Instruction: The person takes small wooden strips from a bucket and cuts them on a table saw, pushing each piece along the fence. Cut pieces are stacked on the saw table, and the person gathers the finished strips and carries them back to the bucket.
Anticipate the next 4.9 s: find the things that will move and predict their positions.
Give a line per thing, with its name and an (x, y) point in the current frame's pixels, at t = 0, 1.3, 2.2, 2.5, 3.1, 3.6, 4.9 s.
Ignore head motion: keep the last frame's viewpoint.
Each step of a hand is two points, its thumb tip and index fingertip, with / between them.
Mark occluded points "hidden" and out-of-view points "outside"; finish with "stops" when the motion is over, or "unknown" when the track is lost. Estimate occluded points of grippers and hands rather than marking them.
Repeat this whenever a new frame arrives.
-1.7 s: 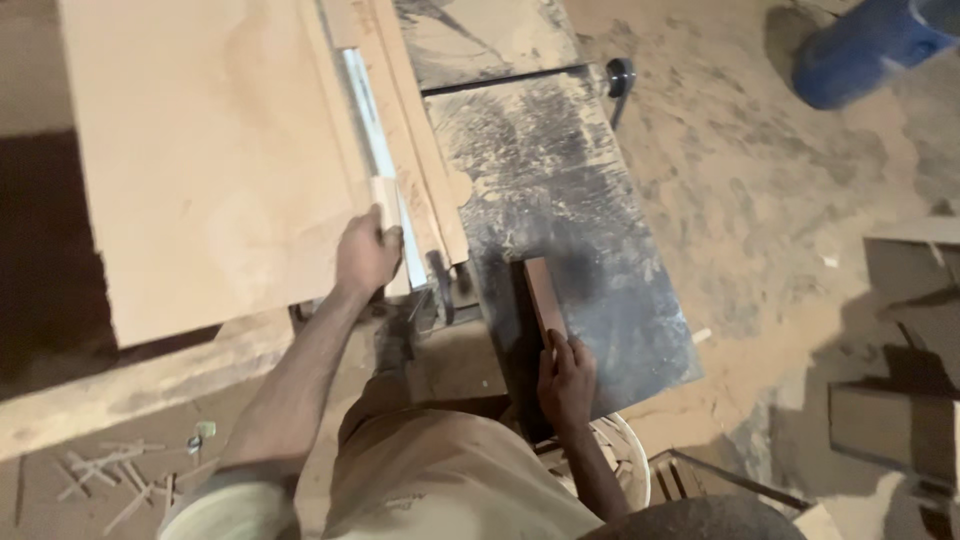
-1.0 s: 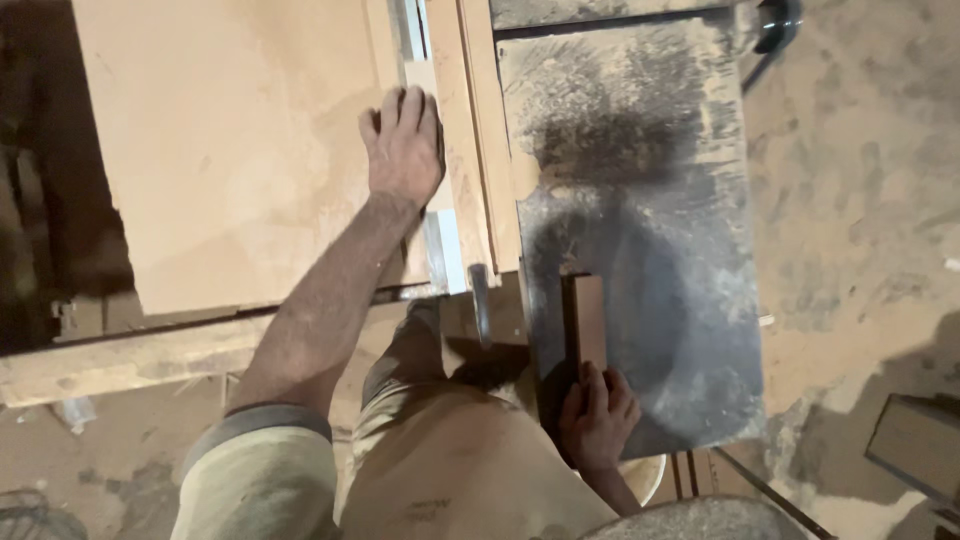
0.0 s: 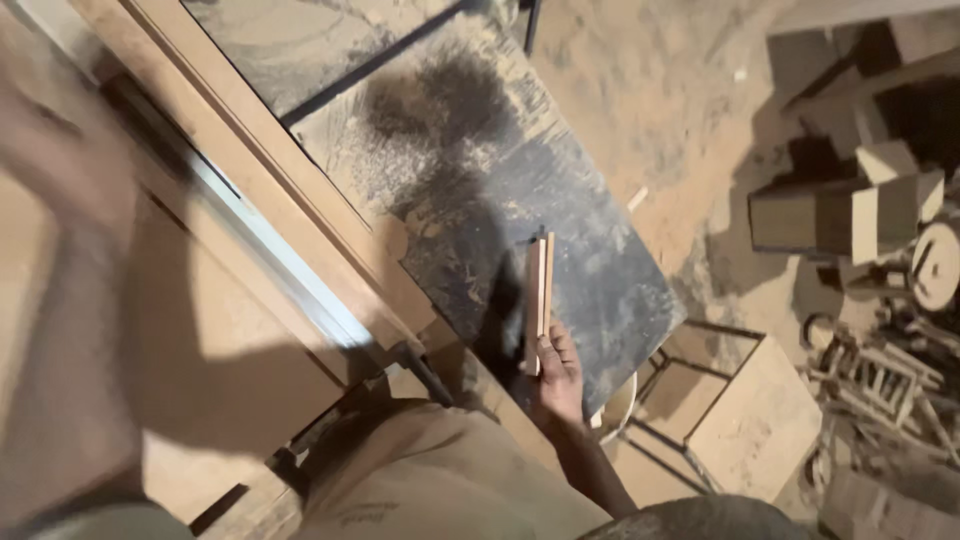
small pale wooden strip: (533, 305) (288, 250) hidden hidden hidden hidden hidden
small pale wooden strip: hidden hidden hidden (537, 272) (314, 268) (284, 242) hidden
small stack of wooden strips: (547, 297) (525, 286) (546, 304) (522, 283) (521, 338) (528, 352) hidden
left hand: (162, 125)/(109, 68) (313, 260)/(284, 238) unknown
right hand: (544, 342)/(539, 320) (543, 331)/(545, 312) (568, 342)/(574, 324) (546, 314)/(554, 292) (507, 337)/(513, 306) (513, 349)/(512, 329) (484, 363)/(495, 343)

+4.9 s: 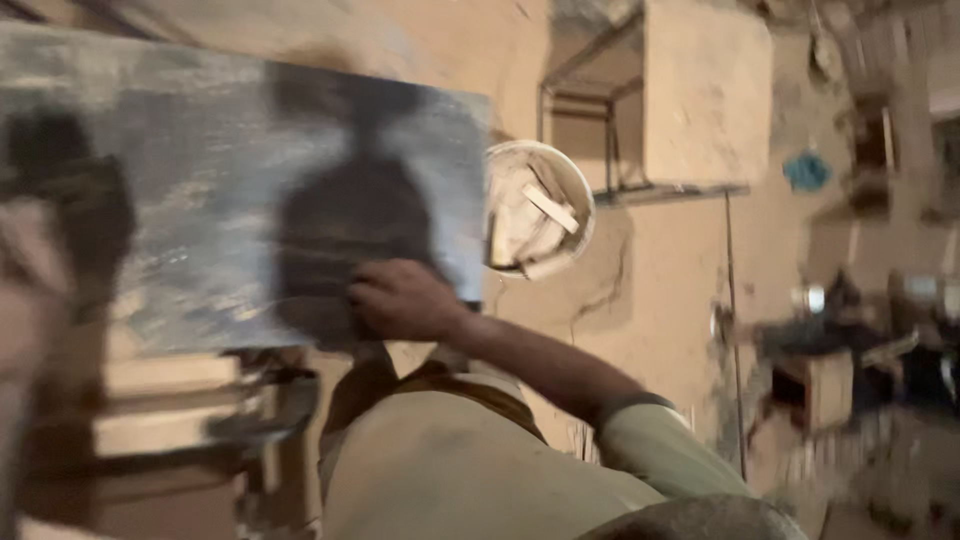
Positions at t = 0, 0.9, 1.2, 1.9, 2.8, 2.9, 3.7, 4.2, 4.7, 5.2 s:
bundle of wooden strips: hidden (515, 227) (517, 230) (513, 226) (499, 231) (501, 229) (505, 235) (507, 233) (520, 238) (579, 249)
right hand: (364, 314)/(356, 291) (542, 209)/(546, 187) (550, 220)/(558, 216) (524, 225)/(536, 222) (499, 236)/(502, 227) (498, 232)/(502, 225) (505, 231)/(500, 233) (503, 228)/(508, 219) (513, 240)/(508, 235) (579, 263)/(574, 239)

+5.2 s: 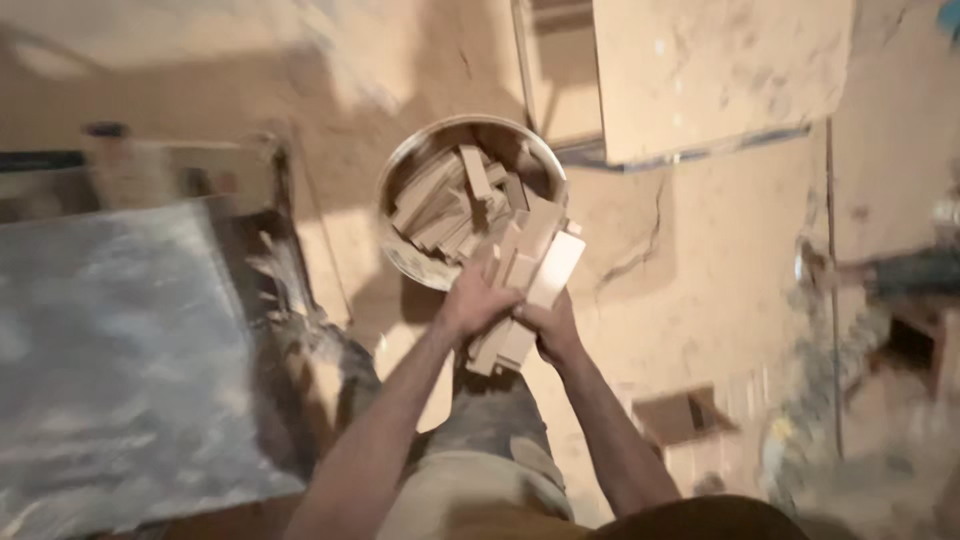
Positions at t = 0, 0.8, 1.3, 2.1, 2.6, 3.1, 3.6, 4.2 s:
bundle of wooden strips: (522, 282) (100, 361) (95, 333) (164, 359) (168, 346) (151, 386) (162, 386) (167, 383)
left hand: (520, 293)/(508, 247) (147, 392)/(42, 358) (106, 388)/(6, 346) (127, 374)/(87, 331) (120, 369)/(94, 333) (113, 387)/(110, 351) (117, 392)/(117, 355) (126, 388)/(132, 341)
right hand: (517, 308)/(518, 266) (164, 390)/(98, 337) (174, 345)/(130, 278) (172, 337)/(162, 317) (187, 305)/(160, 283) (144, 287)/(146, 256) (172, 370)/(189, 318) (156, 385)/(164, 356)

